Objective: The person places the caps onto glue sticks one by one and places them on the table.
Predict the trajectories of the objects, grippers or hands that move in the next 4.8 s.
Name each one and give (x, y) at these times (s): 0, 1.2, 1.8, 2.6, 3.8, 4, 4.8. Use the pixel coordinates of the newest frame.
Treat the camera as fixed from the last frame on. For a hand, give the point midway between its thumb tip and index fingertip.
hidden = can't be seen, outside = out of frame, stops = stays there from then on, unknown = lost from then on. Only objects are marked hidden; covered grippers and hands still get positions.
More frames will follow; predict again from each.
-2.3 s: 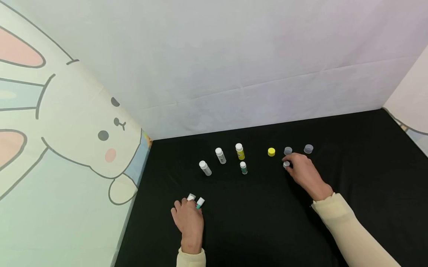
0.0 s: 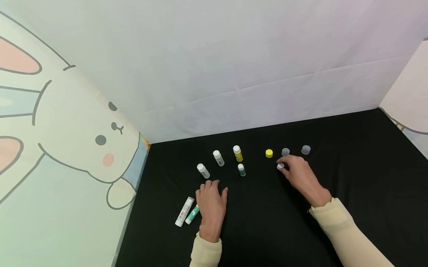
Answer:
small white cap: (280, 166) (268, 168) (265, 169) (262, 170) (257, 171) stops
left hand: (223, 187) (235, 178) (239, 176) (243, 174) (246, 172) (246, 172) (250, 175)
right hand: (281, 167) (269, 171) (266, 172) (263, 173) (257, 174) stops

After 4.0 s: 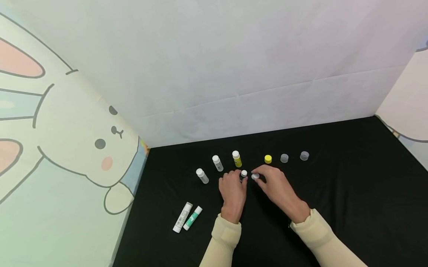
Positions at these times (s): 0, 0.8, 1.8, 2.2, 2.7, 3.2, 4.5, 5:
green glue stick: (243, 176) (247, 177) (246, 181) (244, 182) (244, 185) hidden hidden (235, 191)
small white cap: (255, 176) (255, 176) (253, 178) (250, 181) (249, 185) hidden hidden hidden
left hand: (245, 177) (249, 180) (248, 182) (247, 183) (247, 184) (248, 187) (244, 190) (245, 191)
right hand: (255, 180) (255, 179) (254, 182) (251, 185) (249, 189) (249, 193) (247, 196) (247, 196)

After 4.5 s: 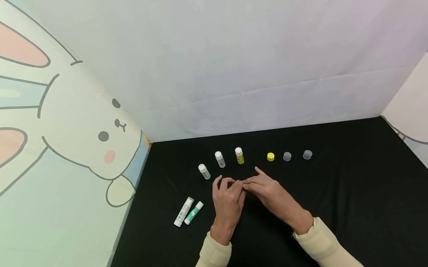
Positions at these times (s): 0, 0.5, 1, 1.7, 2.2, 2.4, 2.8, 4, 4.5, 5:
green glue stick: hidden (237, 187) (240, 190) (237, 191) (229, 195) (225, 196) (220, 198) (212, 208) (211, 211) (210, 212)
small white cap: hidden hidden (247, 190) (243, 191) (235, 192) (231, 193) (225, 195) (217, 202) (215, 205) (215, 208)
left hand: (247, 187) (247, 188) (246, 190) (241, 191) (233, 196) (229, 197) (223, 198) (215, 209) (213, 214) (212, 216)
right hand: (249, 192) (249, 193) (249, 194) (244, 194) (245, 194) (245, 194) (249, 192) (266, 182) (270, 179) (275, 177)

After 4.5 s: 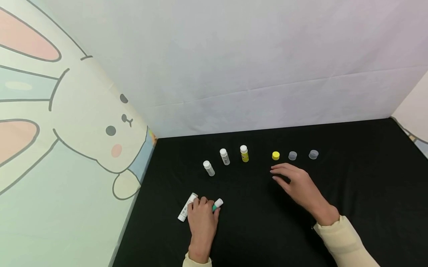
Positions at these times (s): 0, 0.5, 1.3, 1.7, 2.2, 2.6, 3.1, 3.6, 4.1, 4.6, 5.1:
left hand: (216, 210) (215, 212) (213, 213) (217, 206) (217, 192) (216, 184) (212, 179) (209, 175) (208, 172) stops
right hand: (275, 178) (280, 177) (285, 175) (290, 173) (297, 170) (302, 167) (307, 165) (308, 162) (313, 158) (316, 156) (317, 156)

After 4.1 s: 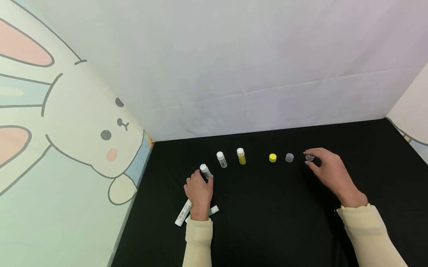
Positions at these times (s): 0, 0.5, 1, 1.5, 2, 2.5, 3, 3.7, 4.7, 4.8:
white glue stick: (206, 171) (206, 172) (205, 171) (206, 171) (210, 171) (216, 175) (223, 177) (235, 183) (243, 186) (243, 186)
clear plastic cap: (310, 157) (310, 156) (310, 156) (311, 156) (310, 159) (309, 161) (304, 162) (282, 170) (255, 182) (254, 183)
left hand: (205, 175) (205, 173) (206, 173) (208, 175) (212, 173) (218, 176) (224, 178) (236, 183) (244, 186) (244, 186)
right hand: (310, 160) (313, 158) (314, 157) (313, 158) (312, 160) (311, 162) (306, 164) (284, 173) (259, 188) (257, 189)

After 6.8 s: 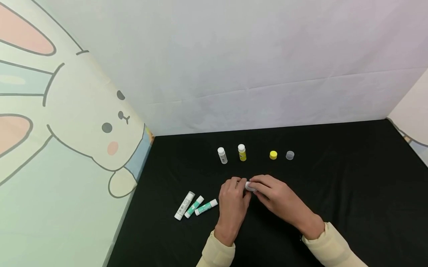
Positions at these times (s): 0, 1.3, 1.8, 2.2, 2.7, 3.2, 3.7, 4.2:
white glue stick: (247, 186) (245, 189) (245, 190) (247, 191) (247, 192) (244, 193) (244, 193) (241, 196)
left hand: (249, 187) (249, 189) (249, 190) (252, 193) (251, 193) (249, 192) (249, 194) (245, 198)

